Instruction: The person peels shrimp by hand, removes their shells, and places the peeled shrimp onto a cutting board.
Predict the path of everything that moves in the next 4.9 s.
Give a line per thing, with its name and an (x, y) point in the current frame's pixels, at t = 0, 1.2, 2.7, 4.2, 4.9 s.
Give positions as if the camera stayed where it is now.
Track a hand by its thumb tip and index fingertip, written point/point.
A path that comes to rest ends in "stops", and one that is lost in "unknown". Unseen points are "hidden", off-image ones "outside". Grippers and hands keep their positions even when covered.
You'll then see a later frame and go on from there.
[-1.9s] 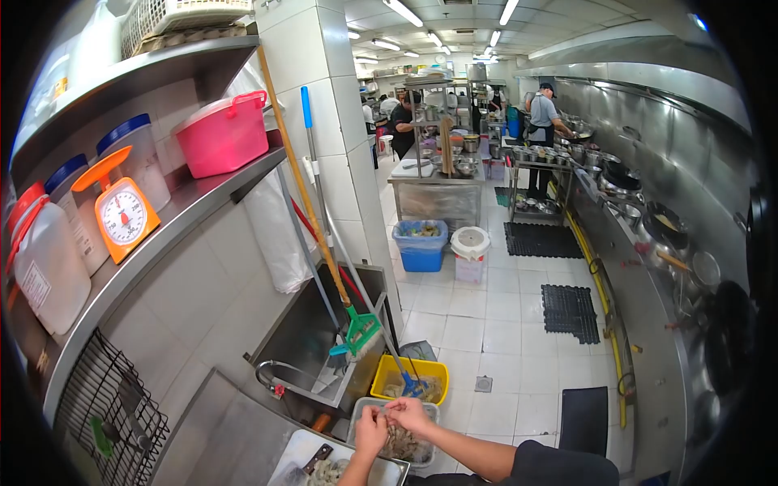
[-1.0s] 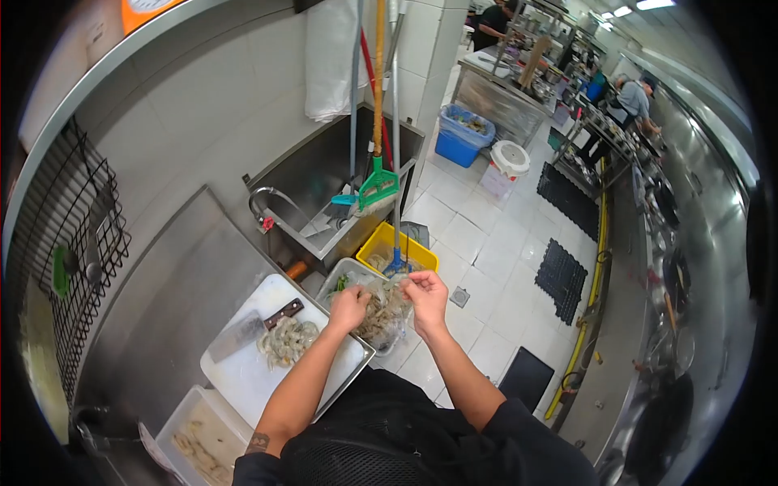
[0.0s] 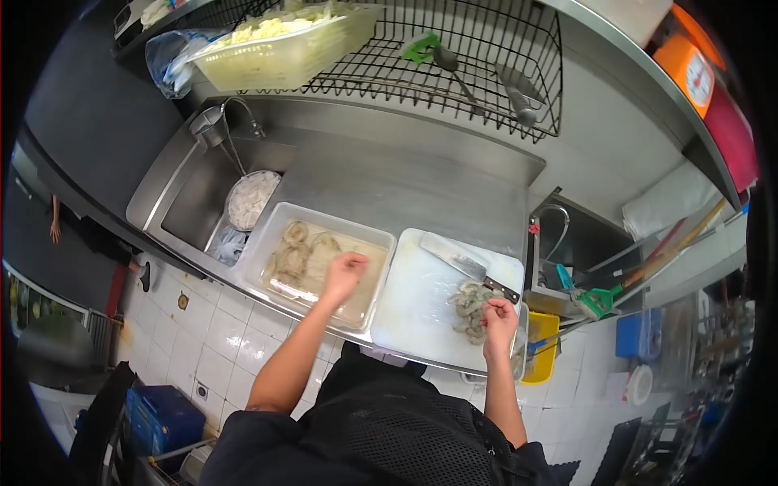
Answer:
raw grey shrimp: hidden (350, 255) (358, 252) (351, 249) (454, 261)
left hand: (364, 265)/(367, 262) (348, 263)/(344, 256) (365, 260)/(355, 259) (352, 255)/(343, 254) (449, 260)/(448, 252)
right hand: (486, 306)/(490, 304) (551, 270)/(552, 267) (561, 239)/(557, 236) (573, 250)/(570, 251) (472, 283)/(477, 268)

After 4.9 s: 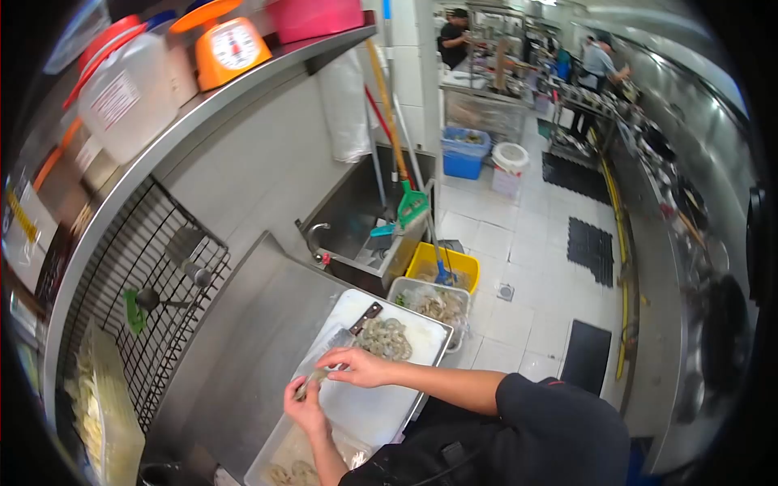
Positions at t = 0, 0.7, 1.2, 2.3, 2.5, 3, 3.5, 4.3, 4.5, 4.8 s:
raw grey shrimp: (311, 380) (432, 269) (458, 253) (430, 300) (434, 299) (465, 274) (444, 275) (446, 261) (443, 260) (453, 257)
left hand: (311, 382)/(304, 380) (425, 277)/(423, 274) (431, 277)/(424, 265) (417, 297)/(420, 291) (424, 293)/(426, 289) (427, 280)/(427, 264) (442, 271)/(440, 269) (437, 272)/(442, 276) (437, 271)/(442, 277) (434, 270)/(435, 276)
right hand: (333, 372)/(321, 363) (445, 268)/(443, 264) (462, 252)/(462, 246) (425, 289)/(427, 289) (434, 292)/(437, 291) (467, 268)/(470, 264) (444, 266)/(442, 266) (445, 259)/(446, 255) (445, 260)/(446, 258) (452, 259)/(455, 256)

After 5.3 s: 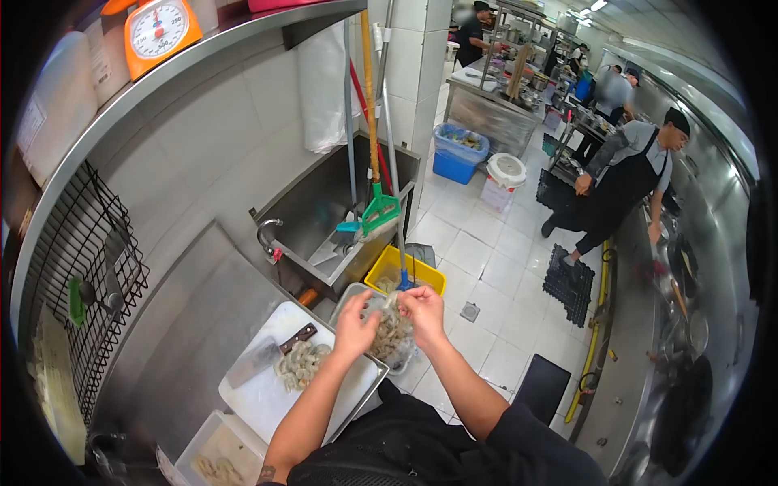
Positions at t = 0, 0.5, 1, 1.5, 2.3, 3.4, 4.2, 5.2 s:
raw grey shrimp: (393, 300) (394, 317) (419, 312) (422, 309) (423, 313) (289, 368) hidden hidden
raw grey shrimp: hidden hidden hidden hidden hidden hidden (200, 459) (408, 299)
left hand: (374, 314)/(365, 294) (387, 315)/(390, 313) (366, 304)/(371, 290) (372, 298)/(374, 292) (354, 311)/(356, 296) (205, 470)/(201, 466) (204, 465)/(200, 460) (385, 300)/(383, 297)
right hand: (400, 296)/(406, 295) (391, 321)/(395, 321) (415, 314)/(415, 307) (420, 312)/(419, 304) (418, 316)/(419, 308) (284, 372)/(280, 362) (281, 414)/(277, 407) (411, 292)/(406, 291)

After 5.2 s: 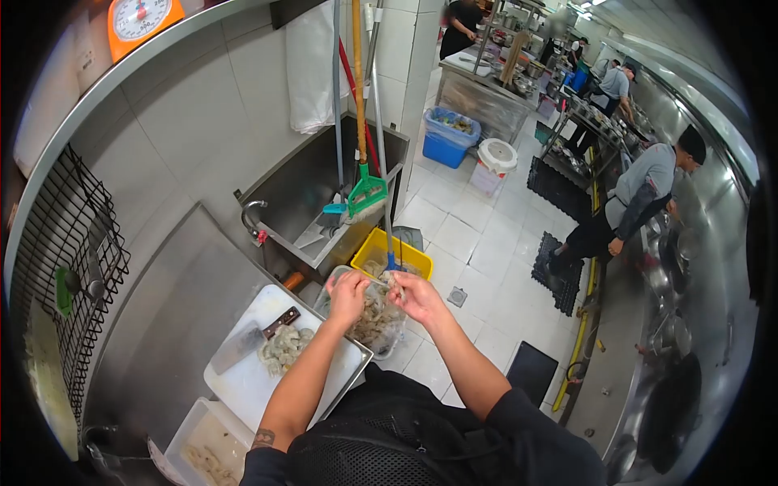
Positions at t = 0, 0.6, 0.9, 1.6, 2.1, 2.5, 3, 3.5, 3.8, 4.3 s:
raw grey shrimp: (393, 283) (378, 293) (375, 290) (381, 283) (380, 291) (393, 289) (342, 317) (270, 352) hidden hidden
left hand: (369, 283)/(366, 281) (377, 288)/(379, 282) (372, 291)/(373, 284) (375, 288)/(376, 274) (373, 295)/(379, 286) (370, 291)/(370, 296) (342, 316)/(343, 310) (198, 431)/(197, 429) (215, 454)/(210, 454) (171, 431)/(169, 425)
right hand: (396, 276)/(390, 274) (379, 286)/(379, 283) (377, 285)/(379, 283) (394, 282)/(396, 278) (385, 285)/(388, 279) (392, 291)/(399, 289) (339, 320)/(343, 316) (269, 359)/(265, 347) (248, 394)/(242, 384) (257, 394)/(250, 389)

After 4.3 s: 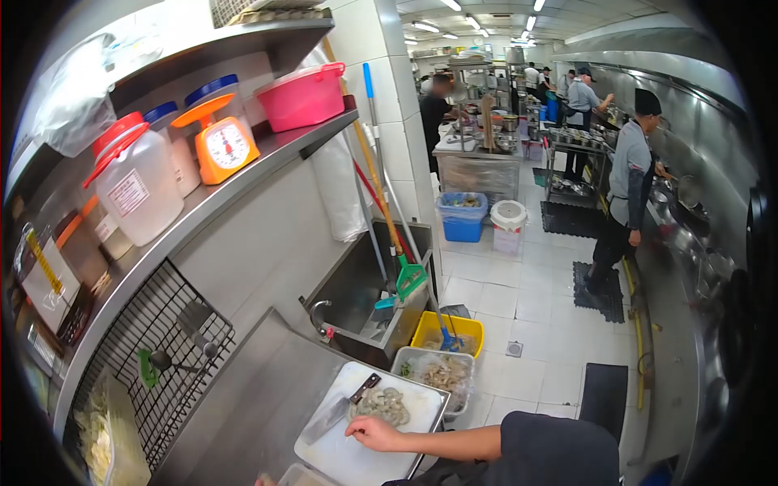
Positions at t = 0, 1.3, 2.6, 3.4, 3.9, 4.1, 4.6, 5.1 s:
raw grey shrimp: (264, 479) (440, 327) (432, 332) (442, 328) (448, 317) (443, 329) (388, 408) hidden
left hand: (268, 481)/(264, 479) (438, 329)/(436, 328) (429, 333)/(432, 331) (442, 335)/(445, 336) (433, 349)/(433, 352) (423, 348)/(414, 342) (371, 422)/(373, 421) outside
right hand: (356, 436)/(349, 433) (442, 321)/(437, 321) (435, 328)/(433, 326) (442, 327)/(442, 320) (447, 319)/(449, 313) (442, 328)/(445, 323) (388, 410)/(387, 406) (351, 437)/(346, 432)

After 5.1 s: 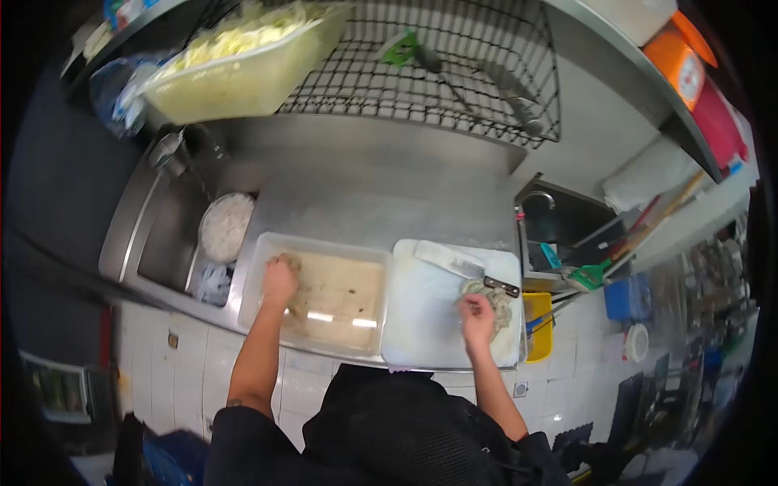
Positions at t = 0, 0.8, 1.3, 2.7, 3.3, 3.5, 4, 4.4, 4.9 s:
raw grey shrimp: (291, 261) (516, 292) (590, 333) (584, 336) (581, 348) (580, 347) (584, 339) stops
left hand: (294, 270)/(286, 261) (500, 291)/(499, 288) (593, 336)/(586, 334) (582, 335)/(584, 334) (572, 329)/(574, 327) (568, 324)/(573, 321) (565, 322)/(569, 318) (578, 338)/(581, 334) (581, 335)/(583, 336)
right hand: (462, 305)/(466, 298) (530, 307)/(535, 294) (595, 330)/(593, 326) (591, 335)/(590, 334) (584, 343)/(584, 344) (583, 342)/(584, 343) (584, 342)/(587, 340) stops

